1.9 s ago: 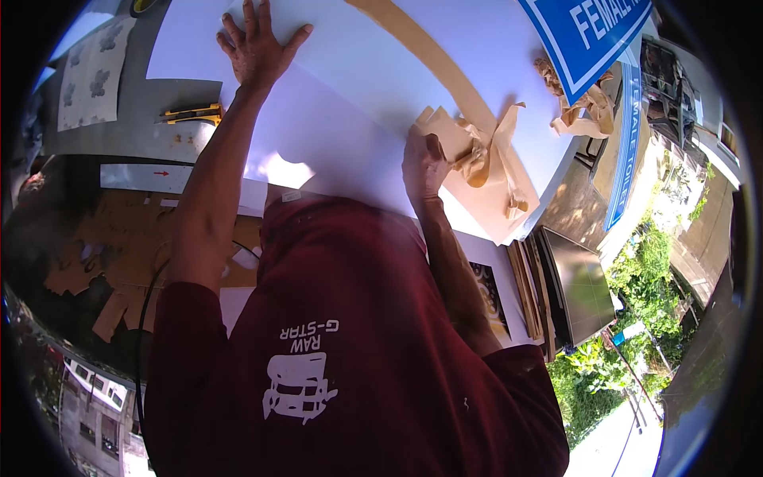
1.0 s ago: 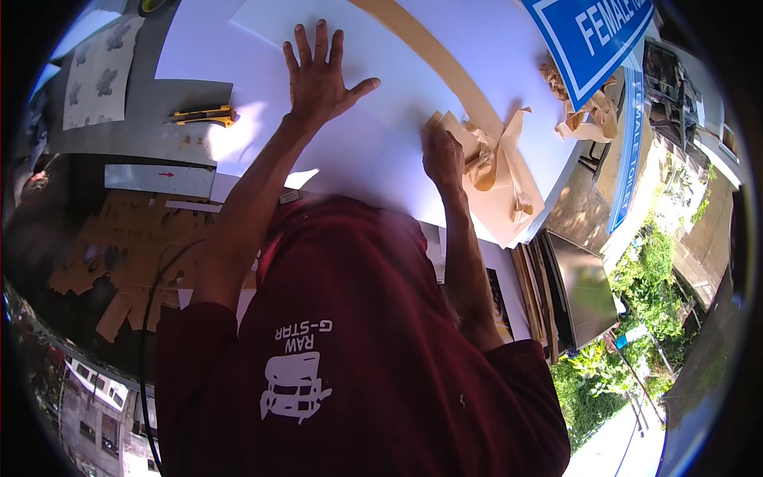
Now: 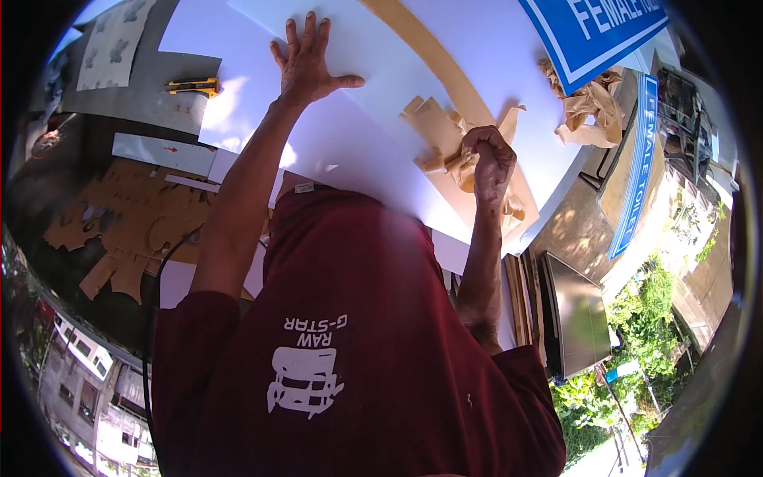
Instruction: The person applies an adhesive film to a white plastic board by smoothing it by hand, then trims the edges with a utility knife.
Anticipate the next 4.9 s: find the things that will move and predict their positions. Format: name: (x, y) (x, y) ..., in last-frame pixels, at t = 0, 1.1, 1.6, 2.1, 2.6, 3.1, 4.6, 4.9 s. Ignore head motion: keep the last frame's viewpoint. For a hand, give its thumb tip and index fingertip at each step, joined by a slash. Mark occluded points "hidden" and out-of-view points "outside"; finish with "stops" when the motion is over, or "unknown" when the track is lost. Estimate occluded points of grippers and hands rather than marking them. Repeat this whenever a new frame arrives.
brown backing paper: (467, 161) (479, 160) (488, 155) (494, 161) (492, 157) stops
right hand: (473, 141)/(469, 133) (427, 167)/(430, 166) (472, 188)/(477, 187) (400, 123)/(435, 114) (411, 115)/(434, 106) (406, 108)/(434, 102) (421, 98)/(440, 100) (420, 96)/(440, 99)

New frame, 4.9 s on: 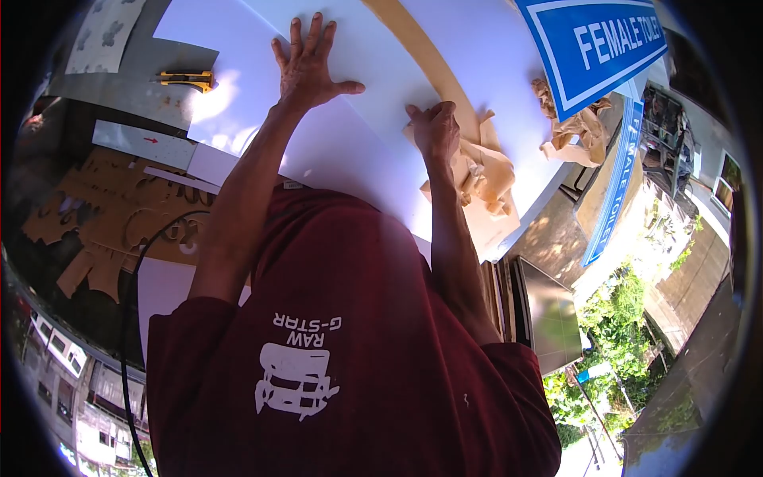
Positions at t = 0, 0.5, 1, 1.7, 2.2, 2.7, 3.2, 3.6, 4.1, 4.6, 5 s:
brown backing paper: (482, 169) (483, 170) (484, 170) (488, 174) (489, 175) (491, 173) (493, 173) (473, 186) (470, 186) (471, 189) (479, 173)
right hand: (416, 108)/(435, 112) (416, 106)/(438, 110) (426, 109)/(440, 109) (441, 140)/(437, 119) (418, 135)/(429, 108) (426, 136)/(429, 111) (433, 123)/(430, 118) (433, 124)/(434, 124) (421, 131)/(412, 123) (450, 149)/(438, 150) (479, 208)/(471, 204)

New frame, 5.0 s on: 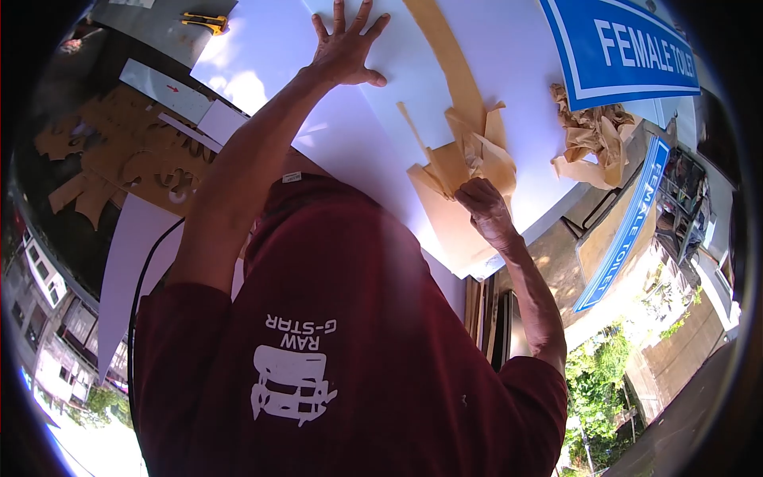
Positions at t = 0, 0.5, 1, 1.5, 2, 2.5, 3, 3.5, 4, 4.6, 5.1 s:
brown backing paper: (475, 162) (487, 164) (490, 169) (486, 166) (480, 172) (493, 175) (482, 181) (470, 179) stops
right hand: (468, 204)/(460, 196) (451, 180)/(467, 185) (413, 114)/(414, 107) (411, 112)/(414, 112) (472, 223)/(475, 224) (461, 131)/(474, 130) (492, 206)/(495, 206) (539, 227)/(536, 247) (526, 195)/(527, 203) (464, 80)/(447, 101) outside

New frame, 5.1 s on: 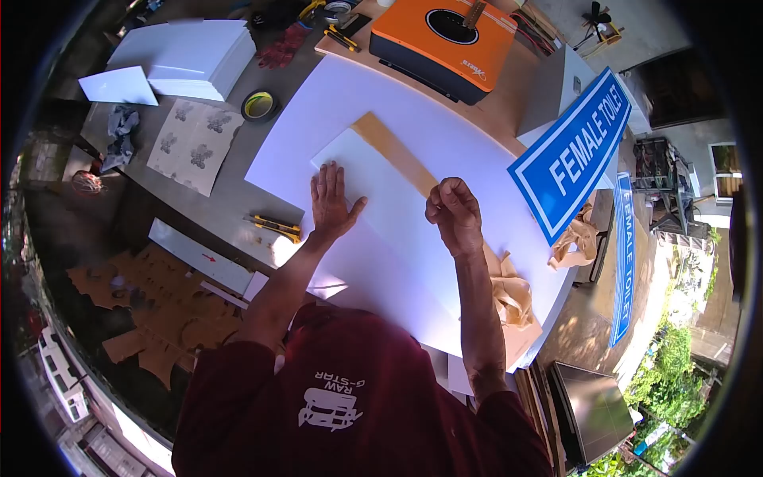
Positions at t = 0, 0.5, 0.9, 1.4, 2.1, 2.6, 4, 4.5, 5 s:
brown backing paper: (510, 298) (510, 298) (510, 298) hidden hidden hidden (481, 317) (487, 311) (488, 311)
right hand: (446, 183)/(440, 192) (352, 129)/(374, 110) (345, 128)/(370, 102) (349, 133)/(371, 104) (351, 129)/(371, 105) (356, 124)/(373, 106) (368, 117)/(371, 113) (366, 113)/(371, 110) (367, 111)/(372, 110)

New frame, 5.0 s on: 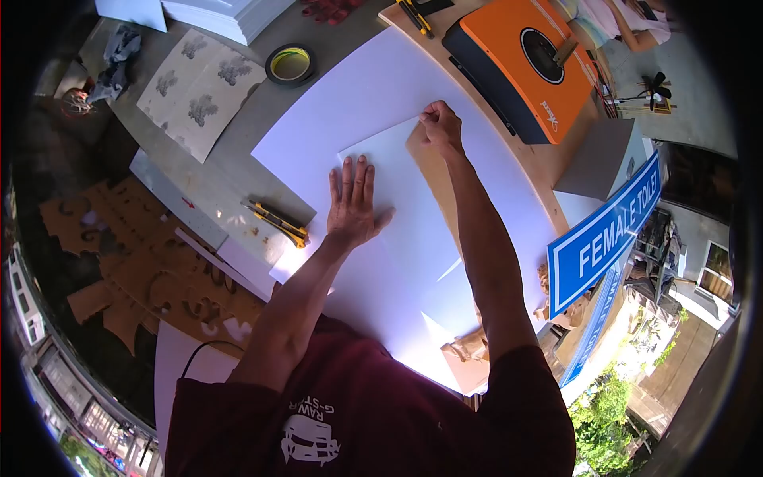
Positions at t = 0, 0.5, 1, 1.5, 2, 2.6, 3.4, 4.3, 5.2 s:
brown backing paper: (470, 346) (473, 343) (478, 341) (477, 346) (473, 357) (484, 353) (478, 338) (461, 333) (486, 351)
left hand: (392, 208)/(369, 167) (391, 209)/(369, 168) (411, 211)/(393, 151) (410, 211)/(393, 150) (413, 212)/(402, 147) (406, 209)/(401, 147) (397, 195)/(398, 141) (392, 187)/(393, 133) (408, 202)/(410, 166)
right hand: (420, 113)/(425, 113) (424, 127)/(416, 116) (427, 125)/(421, 121) (426, 153)/(426, 133) (427, 155)/(427, 156) (481, 252)/(474, 249) (508, 393)/(504, 389) (510, 422)/(510, 420) (477, 358)/(485, 352)

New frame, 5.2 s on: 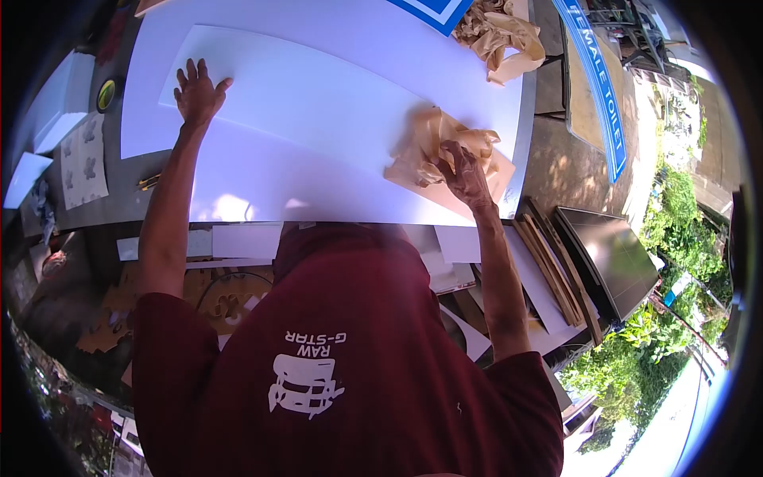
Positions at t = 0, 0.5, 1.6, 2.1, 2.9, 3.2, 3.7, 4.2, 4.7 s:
brown backing paper: (441, 148) (453, 151) (472, 167) (512, 189) (538, 212) (542, 216) (580, 240) (594, 53) (507, 33)
left hand: (226, 79)/(201, 60) (396, 117)/(382, 90) unknown
right hand: (435, 163)/(441, 150) (403, 170)/(424, 124) (476, 179)/(467, 171) (525, 206)/(518, 196) (563, 244)/(560, 232) (571, 249)/(568, 239) (599, 243)/(597, 238) (615, 53)/(606, 49) (479, 0)/outside

